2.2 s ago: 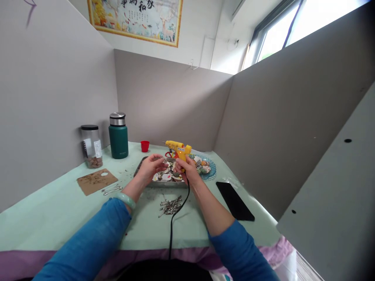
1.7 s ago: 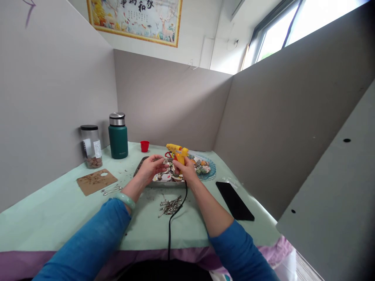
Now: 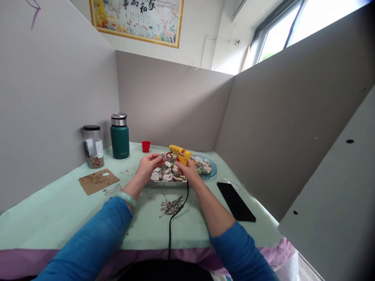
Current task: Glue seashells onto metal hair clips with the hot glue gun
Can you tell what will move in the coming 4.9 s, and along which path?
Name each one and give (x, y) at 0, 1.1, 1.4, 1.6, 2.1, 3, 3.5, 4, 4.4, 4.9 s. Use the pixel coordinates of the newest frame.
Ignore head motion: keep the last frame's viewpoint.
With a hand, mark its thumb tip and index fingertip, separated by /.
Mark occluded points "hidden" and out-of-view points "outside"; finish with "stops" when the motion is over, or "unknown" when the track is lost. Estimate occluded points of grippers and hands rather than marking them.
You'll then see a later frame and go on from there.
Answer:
yellow hot glue gun: (181, 154) (177, 161) (176, 161) (176, 161) (175, 161) (175, 162) (175, 162) (175, 162) (175, 162) (174, 168)
right hand: (175, 162)/(176, 161) (172, 167)/(172, 167) (172, 167)/(172, 167) (173, 167)/(172, 166) (173, 168)/(174, 169) stops

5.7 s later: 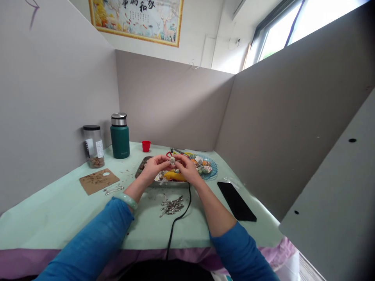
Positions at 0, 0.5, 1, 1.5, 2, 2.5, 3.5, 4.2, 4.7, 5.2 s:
right hand: (176, 163)/(172, 157) (174, 163)/(172, 160) (173, 164)/(172, 161) (174, 162)/(171, 160) (174, 162)/(175, 161) (175, 162)/(176, 165) (176, 161)/(177, 162) (175, 162)/(176, 163) (176, 162)/(176, 161) (174, 164)/(171, 159)

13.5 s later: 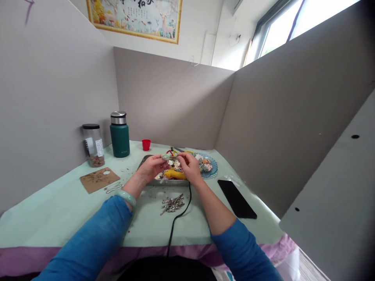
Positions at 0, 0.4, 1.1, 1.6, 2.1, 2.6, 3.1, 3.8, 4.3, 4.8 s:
right hand: (179, 157)/(178, 157) (179, 158)/(177, 159) (179, 158)/(176, 160) (178, 158)/(176, 160) (178, 159)/(176, 160) (178, 159)/(175, 160) (173, 164)/(172, 161) (173, 162)/(173, 162) (174, 160)/(174, 165) (174, 161)/(173, 160)

